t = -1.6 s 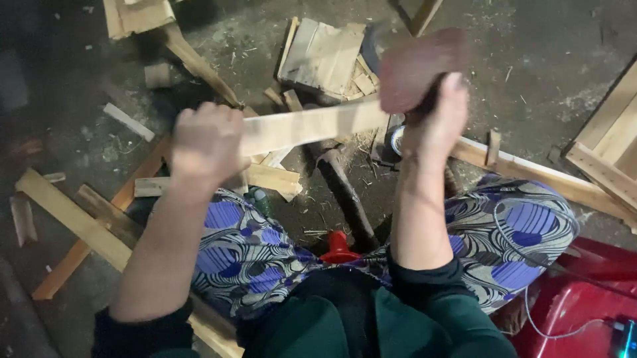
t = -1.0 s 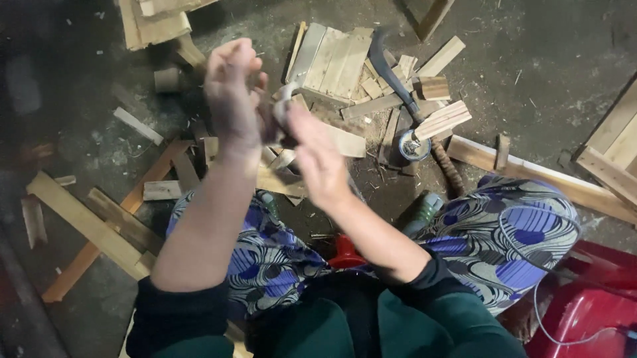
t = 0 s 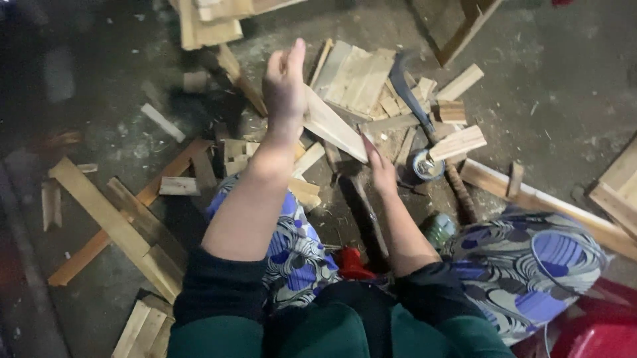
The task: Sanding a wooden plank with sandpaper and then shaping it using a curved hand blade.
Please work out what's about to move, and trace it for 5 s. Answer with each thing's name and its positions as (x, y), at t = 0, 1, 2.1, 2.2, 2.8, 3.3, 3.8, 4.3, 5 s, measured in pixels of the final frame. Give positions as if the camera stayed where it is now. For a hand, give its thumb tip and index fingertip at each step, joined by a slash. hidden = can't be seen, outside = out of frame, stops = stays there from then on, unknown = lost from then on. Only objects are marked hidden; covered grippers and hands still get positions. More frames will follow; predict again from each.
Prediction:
pale wooden plank with orange streak: (328, 123) (357, 129) (321, 127) (313, 119) (312, 136) (321, 119) (343, 116) (348, 117) (363, 122)
sandpaper sheet: (366, 142) (373, 99) (358, 142) (322, 107) (346, 137) (357, 141) (358, 89) (370, 135) (378, 167)
left hand: (298, 47)/(302, 61) (369, 87)/(349, 74) (272, 48)/(293, 65) (268, 48)/(291, 62) (260, 58)/(279, 72) (239, 47)/(263, 47) (339, 109)/(343, 84) (334, 90)/(336, 71) (346, 80)/(341, 65)
right hand: (372, 154)/(372, 151) (383, 129)/(376, 112) (358, 142)/(356, 142) (328, 141)/(323, 111) (347, 149)/(346, 145) (363, 150)/(359, 147) (359, 106)/(351, 85) (374, 135)/(373, 134) (399, 112)/(385, 98)

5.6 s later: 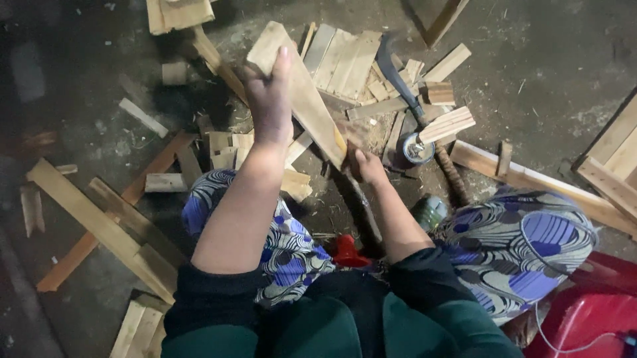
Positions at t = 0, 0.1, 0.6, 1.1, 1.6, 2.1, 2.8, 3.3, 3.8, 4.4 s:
pale wooden plank with orange streak: (307, 102) (305, 104) (296, 104) (293, 113) (262, 104) (281, 93) (309, 135) (289, 114) (289, 126) (310, 111)
sandpaper sheet: (348, 142) (343, 134) (342, 140) (317, 127) (293, 122) (317, 121) (324, 138) (350, 163) (312, 119) (322, 75)
left hand: (281, 56)/(279, 52) (281, 58)/(285, 48) (264, 53)/(277, 53) (253, 60)/(259, 62) (212, 47)/(216, 46) (240, 45)/(254, 36) (274, 67)/(298, 102) (211, 57)/(249, 63) (254, 77)/(274, 102) (316, 77)/(283, 28)
right hand: (359, 153)/(358, 156) (350, 135)/(348, 131) (346, 149)/(343, 146) (322, 147)/(318, 130) (299, 148)/(292, 128) (324, 133)/(319, 134) (326, 120)/(316, 117) (354, 161)/(353, 166) (323, 132)/(310, 114) (336, 109)/(324, 99)

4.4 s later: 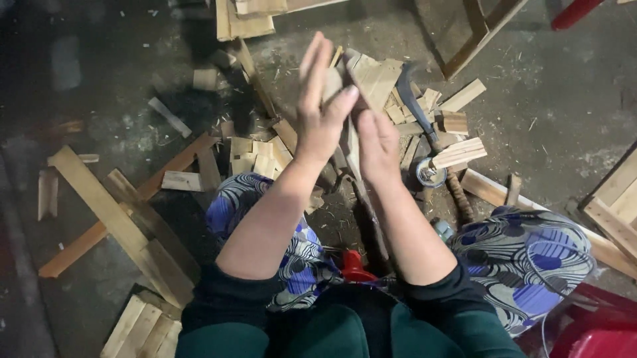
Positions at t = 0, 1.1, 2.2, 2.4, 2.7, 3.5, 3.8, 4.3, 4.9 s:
pale wooden plank with orange streak: (343, 119) (351, 113) (348, 99) (315, 87) (298, 84) (292, 82) (275, 91) (264, 91) (279, 90)
sandpaper sheet: (356, 87) (371, 156) (369, 122) (372, 115) (382, 113) (362, 99) (390, 110) (376, 131) (348, 143)
left hand: (353, 89)/(328, 40) (346, 69)/(347, 56) (380, 117)/(373, 118) (332, 83)/(351, 79) (316, 88)/(334, 78) (293, 85)/(324, 71) (288, 90)/(299, 81) (261, 80)/(260, 81) (266, 88)/(277, 90)
right hand: (366, 121)/(354, 110) (375, 155)/(377, 155) (371, 133)/(365, 129) (375, 136)/(369, 118) (379, 134)/(377, 117) (365, 128)/(364, 102) (387, 125)/(386, 109) (383, 144)/(376, 132) (361, 155)/(353, 148)

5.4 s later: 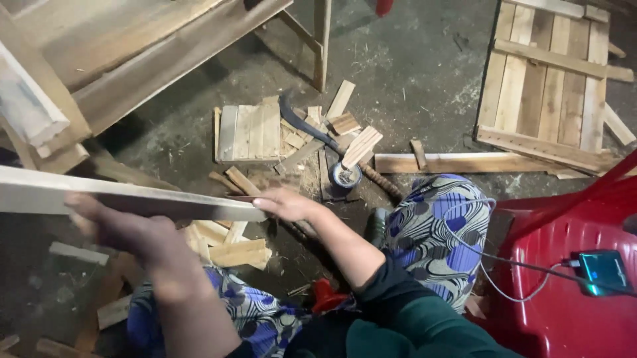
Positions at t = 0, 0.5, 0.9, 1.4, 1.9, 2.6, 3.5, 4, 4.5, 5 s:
pale wooden plank with orange streak: (129, 200) (172, 122) (149, 118) (232, 193) (223, 184) (249, 209) (255, 209) (256, 213) (259, 223) (263, 198)
sandpaper sheet: (249, 199) (242, 172) (202, 207) (241, 163) (174, 257) (237, 100) (251, 106) (248, 139) (245, 198) (246, 167)
left hand: (71, 210)/(73, 188) (226, 169)/(212, 160) (142, 137)/(173, 130) (208, 192)/(238, 194) (204, 198)/(235, 199) (214, 209)/(248, 204) (262, 256)/(258, 205) (263, 249)/(260, 204) (269, 245)/(266, 216) (243, 219)/(244, 210)
right hand: (257, 202)/(257, 206) (251, 185)/(238, 167) (222, 251)/(193, 232) (224, 160)/(228, 149) (215, 275)/(183, 286) (263, 128)/(241, 127) (280, 125)/(252, 117) (286, 146)/(250, 148) (266, 190)/(242, 196) (268, 168)/(242, 174)

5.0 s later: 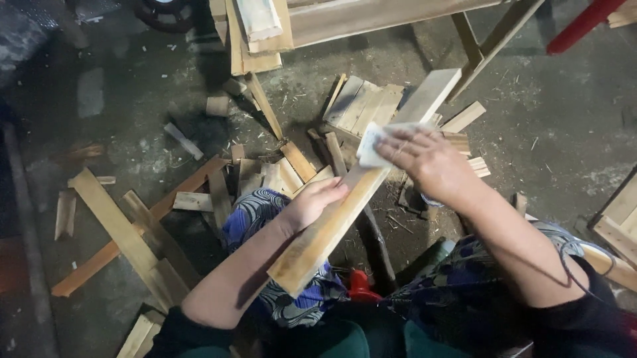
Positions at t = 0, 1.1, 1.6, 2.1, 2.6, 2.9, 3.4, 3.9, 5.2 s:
pale wooden plank with orange streak: (366, 179) (386, 173) (416, 162) (381, 159) (395, 156) (400, 152) (371, 136) (339, 72) (278, 3)
sandpaper sheet: (383, 144) (420, 114) (439, 114) (347, 191) (344, 193) (519, 63) (360, 209) (423, 199) (417, 238)
left hand: (345, 187)/(340, 181) (358, 244)/(354, 187) (350, 269)/(381, 225) (330, 258)/(349, 223) (317, 251)/(327, 227) (297, 264)/(312, 212) (321, 251)/(337, 194) (327, 141)/(325, 86) outside/(453, 15)
right hand: (401, 154)/(376, 148) (444, 133)/(418, 102) (442, 123)/(432, 100) (368, 185)/(345, 190) (371, 195)/(348, 179) (526, 85)/(524, 55) (371, 183)/(357, 186) (460, 203)/(427, 196) (450, 256)/(430, 230)

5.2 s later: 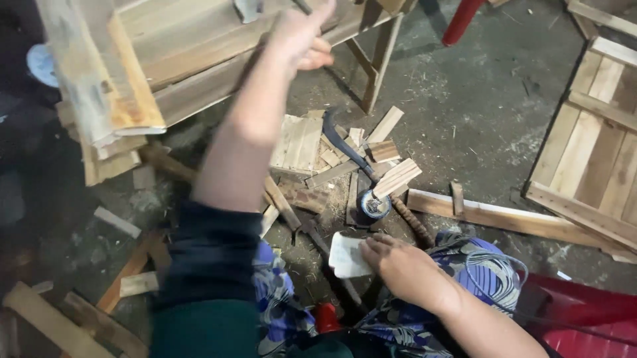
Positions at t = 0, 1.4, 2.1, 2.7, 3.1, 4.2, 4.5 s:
sandpaper sheet: (350, 256) (388, 200) (285, 154) (281, 179) (278, 169) (342, 146) (304, 192)
brownish wooden plank: hidden (233, 239) (275, 187) (290, 196) (305, 190) (338, 168) (348, 164)
left hand: (324, 8)/(315, 33) (113, 331)/(140, 295) (284, 163)/(272, 191) (276, 179)/(294, 164) (279, 167)/(288, 161) (349, 172)/(346, 149) (313, 194)/(310, 190)
right hand: (384, 265)/(360, 244) (395, 222)/(394, 205) (279, 197)/(285, 170) (301, 212)/(285, 197) (322, 197)/(291, 170) (382, 136)/(368, 107) (391, 130)/(378, 106)

